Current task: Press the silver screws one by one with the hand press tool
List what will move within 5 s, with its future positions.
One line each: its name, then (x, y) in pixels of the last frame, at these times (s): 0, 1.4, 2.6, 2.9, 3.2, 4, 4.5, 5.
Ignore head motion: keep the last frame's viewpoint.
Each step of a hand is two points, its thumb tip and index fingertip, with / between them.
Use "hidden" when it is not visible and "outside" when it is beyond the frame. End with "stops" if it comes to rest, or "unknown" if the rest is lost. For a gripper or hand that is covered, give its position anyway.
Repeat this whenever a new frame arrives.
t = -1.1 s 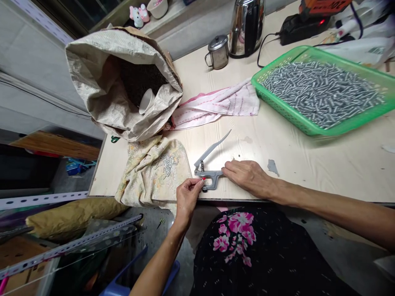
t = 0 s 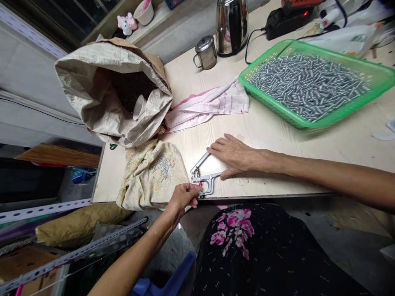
silver hand press tool: (206, 174) (214, 165) (201, 186) (200, 182) (201, 180) (199, 177) (202, 176) (202, 175)
small silver screw: hidden hidden hidden hidden (177, 185) (197, 186) (199, 190) (199, 190)
left hand: (207, 186)/(201, 191) (218, 176)/(216, 161) (158, 184)/(161, 182) (160, 183)/(164, 183) (176, 188)/(178, 184) (200, 189)/(198, 193) stops
right hand: (220, 178)/(211, 154) (222, 167)/(221, 160) (205, 160)/(202, 161) (240, 142)/(238, 140) (212, 181)/(215, 183) (214, 175)/(215, 179) (220, 182)/(204, 157) (219, 178)/(213, 162)

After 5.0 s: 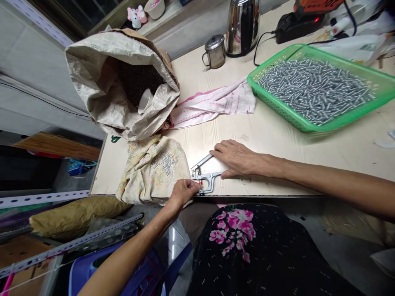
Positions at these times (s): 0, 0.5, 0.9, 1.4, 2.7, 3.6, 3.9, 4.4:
silver hand press tool: (206, 172) (215, 169) (219, 168) (208, 171) (204, 176) (214, 163) stops
small silver screw: hidden hidden hidden hidden hidden hidden (179, 167) (210, 173)
left hand: (202, 185)/(200, 191) (217, 178)/(215, 160) (220, 173)/(219, 169) (242, 195)/(237, 173) (169, 174)/(170, 176) (164, 175)/(165, 178) (179, 170)/(181, 170) (211, 175)/(209, 176)
right hand: (222, 176)/(216, 159) (222, 175)/(218, 163) (225, 170)/(229, 170) (224, 149)/(226, 150) (256, 138)/(245, 131) (227, 162)/(232, 163) (230, 159)/(232, 164) (233, 160)/(233, 164)

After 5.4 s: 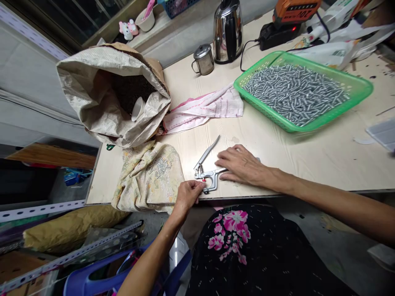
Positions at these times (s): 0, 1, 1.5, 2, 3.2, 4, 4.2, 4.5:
silver hand press tool: (209, 170) (209, 173) (210, 173) (210, 173) (224, 172) (204, 181) (207, 165) (204, 187)
left hand: (206, 183)/(204, 191) (207, 185)/(204, 194) (208, 186)/(205, 194) (206, 186)/(205, 194) (227, 174)/(225, 169) (253, 206)/(241, 180) (253, 209)/(239, 186) (253, 210)/(241, 186)
right hand: (220, 175)/(218, 164) (223, 175)/(219, 158) (222, 178)/(216, 159) (225, 174)/(223, 158) (229, 170)/(233, 172) (209, 170)/(209, 170) unknown

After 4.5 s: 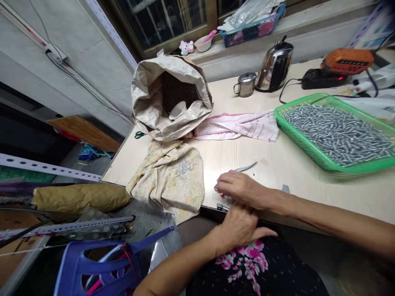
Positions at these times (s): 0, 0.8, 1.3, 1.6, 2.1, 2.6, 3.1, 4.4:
silver hand press tool: (225, 197) (231, 189) (233, 181) (235, 181) (236, 180) (234, 183) (235, 183) (246, 179)
small silver screw: hidden hidden (219, 187) (223, 189) (223, 190) (224, 195) (223, 197) hidden
left hand: (276, 237)/(265, 208) (192, 165)/(192, 167) (220, 188)/(218, 188) (227, 190)/(221, 192) (224, 192)/(220, 194) (228, 196)/(218, 201) (228, 197)/(219, 202) (243, 188)/(246, 169)
right hand: (223, 190)/(220, 192) (242, 196)/(242, 196) (248, 189)/(247, 194) (251, 187)/(249, 193) (251, 185)/(249, 191) (247, 187)/(247, 192) (246, 194)/(240, 167) (250, 188)/(249, 175)

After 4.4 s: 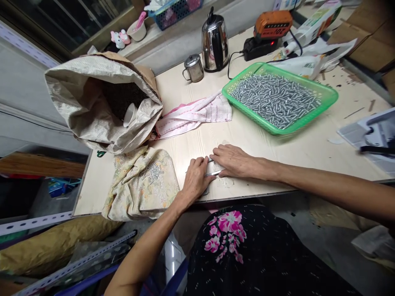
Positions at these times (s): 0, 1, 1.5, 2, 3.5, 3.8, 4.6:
silver hand press tool: (210, 168) (196, 177) hidden hidden (197, 160) (199, 157) (196, 170)
left hand: (213, 175)/(211, 157) (234, 191)/(223, 174) unknown
right hand: (219, 173)/(215, 162) (205, 153)/(209, 151) unknown

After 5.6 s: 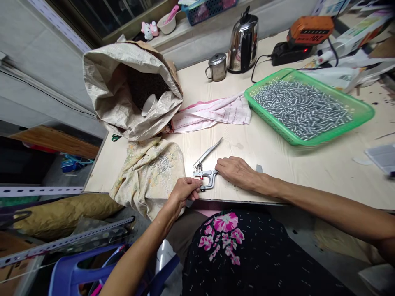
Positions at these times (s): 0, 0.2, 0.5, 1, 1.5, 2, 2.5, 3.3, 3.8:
silver hand press tool: (208, 170) (207, 170) (205, 169) (207, 170) (206, 172) (206, 173) (214, 168) (214, 162) (203, 171)
left hand: (206, 181)/(200, 187) (206, 179)/(202, 185) (203, 180)/(201, 183) (207, 181)/(202, 186) (208, 185)/(202, 192) (207, 186)/(202, 193) (217, 177)/(214, 161) (216, 169)/(216, 160) (196, 191)/(197, 183)
right hand: (220, 169)/(221, 174) (222, 168)/(222, 174) (220, 169)/(220, 174) (220, 168)/(221, 174) (222, 177)/(210, 153) (221, 175)/(214, 157) (219, 176)/(218, 162) (221, 166)/(218, 159) (220, 168)/(223, 170)

